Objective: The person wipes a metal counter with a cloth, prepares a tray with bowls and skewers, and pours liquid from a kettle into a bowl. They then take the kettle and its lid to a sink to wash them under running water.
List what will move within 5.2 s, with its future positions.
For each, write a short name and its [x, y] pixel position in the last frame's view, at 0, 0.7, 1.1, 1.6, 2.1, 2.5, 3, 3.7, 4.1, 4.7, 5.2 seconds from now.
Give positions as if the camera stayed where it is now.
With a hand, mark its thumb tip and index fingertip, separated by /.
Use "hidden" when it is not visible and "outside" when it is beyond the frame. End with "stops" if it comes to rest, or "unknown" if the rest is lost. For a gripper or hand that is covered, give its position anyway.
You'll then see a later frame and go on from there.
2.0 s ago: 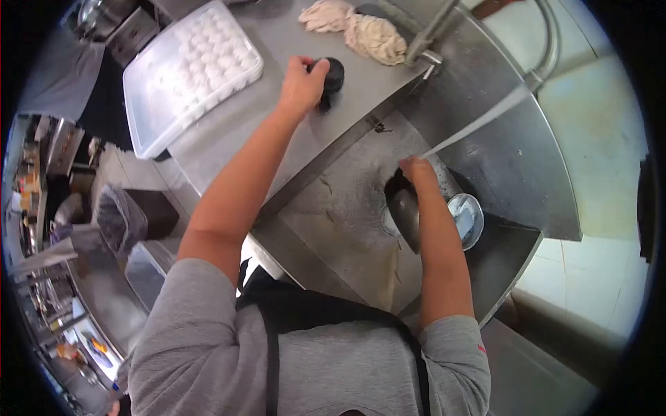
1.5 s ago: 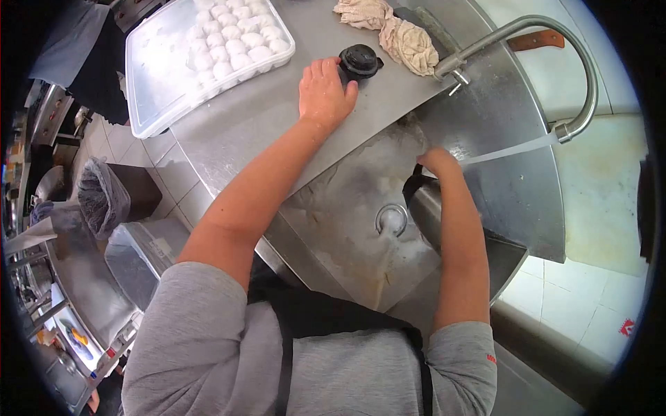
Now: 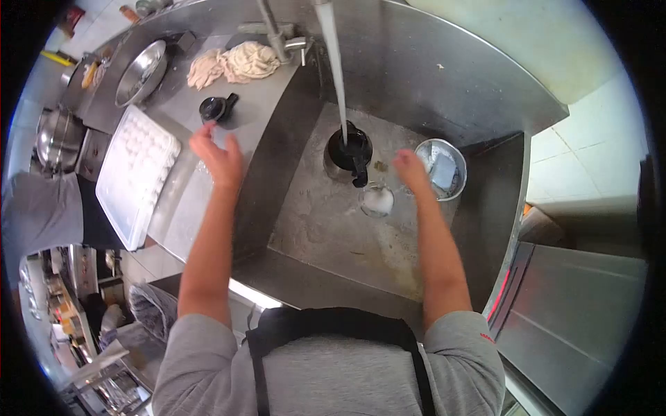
steel kettle with black top and handle: [348, 155] [356, 143] [316, 181] [311, 207] [395, 198] [423, 182] [412, 203] [391, 179] [455, 193] [405, 94] [392, 130]
blue and green sponge: [443, 172] [433, 174] [440, 171] [450, 166] [434, 141] [434, 217] [476, 163] [456, 166] [470, 185] [488, 214] [478, 175]
left hand: [229, 135]/[213, 125] [357, 146]/[350, 148] [373, 171]/[363, 166] [362, 184]/[352, 180] [394, 133]/[399, 166] [409, 132]/[422, 172] [432, 223]/[421, 215] [395, 172]/[392, 153] [359, 131]/[354, 139] [442, 214]/[439, 217] [356, 199]/[358, 199]
right hand: [395, 161]/[399, 153] [437, 171]/[441, 166] [433, 183]/[435, 179] [443, 172]/[450, 154] [434, 137]/[445, 121] [444, 210]/[460, 192] [470, 164]/[470, 143] [432, 178]/[466, 147] [481, 165]/[431, 139] [482, 202]/[507, 187] [484, 162]/[477, 136]

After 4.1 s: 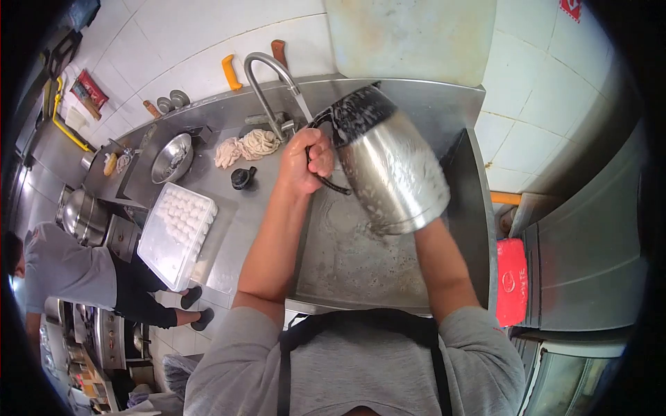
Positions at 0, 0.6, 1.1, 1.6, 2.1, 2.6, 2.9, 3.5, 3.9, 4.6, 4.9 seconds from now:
steel kettle with black top and handle: [387, 161] [353, 130] [364, 165] [365, 158] [360, 209] [335, 184] [327, 191] [317, 180] [320, 182] [322, 166] [321, 168]
blue and green sponge: [388, 150] [404, 158] [405, 152] [422, 159] [348, 158] [392, 153] [343, 154] [298, 123] [290, 122] [323, 123] [328, 122]
left hand: [319, 134]/[320, 141] [399, 188]/[397, 190] [352, 217]/[354, 217] [322, 148]/[323, 158] [328, 155]/[375, 163] [358, 172]/[353, 187] [378, 193]/[366, 206] [319, 150]/[322, 162] [330, 166]/[328, 173] [324, 165]/[322, 166] [311, 163]/[311, 165]
right hand: [408, 148]/[374, 148] [405, 159]/[415, 144] [404, 143]/[404, 136] [412, 161]/[416, 150] [352, 161]/[349, 155] [394, 160]/[391, 151] [354, 156]/[347, 152] [299, 116]/[298, 113] [298, 117]/[293, 108] [330, 129]/[326, 125] [328, 120]/[325, 116]

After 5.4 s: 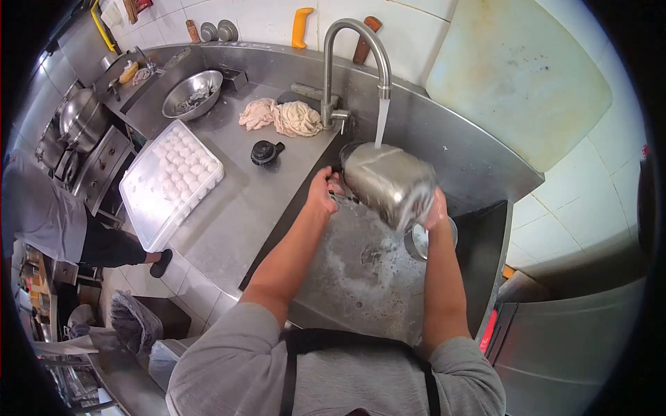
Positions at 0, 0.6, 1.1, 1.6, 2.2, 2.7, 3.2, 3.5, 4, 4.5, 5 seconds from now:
steel kettle with black top and handle: [385, 182] [346, 142] [363, 154] [355, 178] [351, 189] [347, 179] [341, 168] [358, 147] [383, 167] [359, 137] [377, 144]
blue and green sponge: [397, 158] [391, 171] [435, 231] stops
left hand: [329, 167]/[330, 175] [368, 192]/[371, 194] [348, 196]/[356, 200] [346, 185]/[350, 185] [382, 185]/[374, 192] [395, 192]/[395, 188] [390, 176]/[388, 177] [369, 178]/[363, 184] [329, 162]/[337, 172] [369, 198]/[372, 194] [360, 193]/[361, 188]
right hand: [431, 181]/[412, 178] [385, 169]/[397, 154] [449, 198]/[451, 195] [369, 120]/[361, 132] [376, 123]/[364, 131] [370, 148]/[374, 138] [362, 145]/[358, 136] [390, 133]/[384, 121] [432, 166]/[415, 162] [374, 119]/[390, 94] [400, 160]/[379, 150]

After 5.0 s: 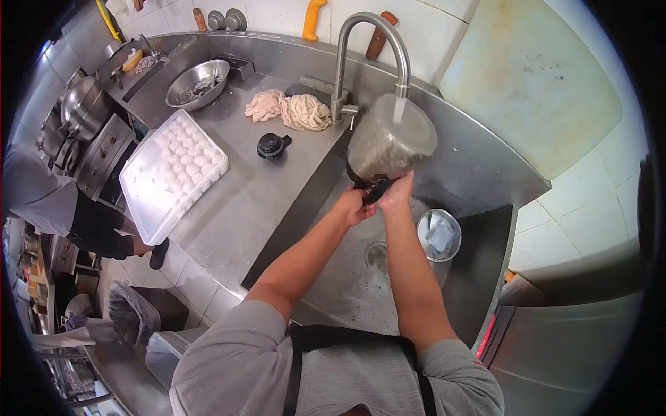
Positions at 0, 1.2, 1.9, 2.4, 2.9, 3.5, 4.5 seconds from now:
steel kettle with black top and handle: [389, 142] [367, 216] [367, 216] [367, 216] [366, 211] [362, 205] [361, 204]
round black kettle lid: [272, 146] hidden [385, 175] [392, 153] [307, 176] [362, 177] [280, 172]
left hand: [369, 192]/[369, 186] [291, 134]/[273, 117] [389, 153]/[398, 159] [401, 150]/[392, 143] [308, 153]/[316, 164] [361, 160]/[369, 168] [271, 159]/[291, 159]
right hand: [411, 160]/[390, 149] [382, 164]/[374, 162] [397, 155]/[392, 151] [371, 196]/[358, 208] [352, 203]/[344, 214] [379, 135]/[372, 147] [352, 218]/[354, 220]

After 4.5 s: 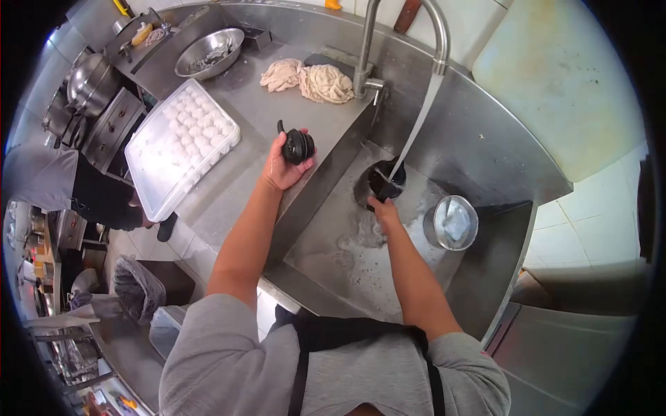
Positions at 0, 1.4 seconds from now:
steel kettle with black top and handle: [380, 184] [406, 179]
right hand: [369, 198]/[372, 200] [390, 160]/[401, 161]

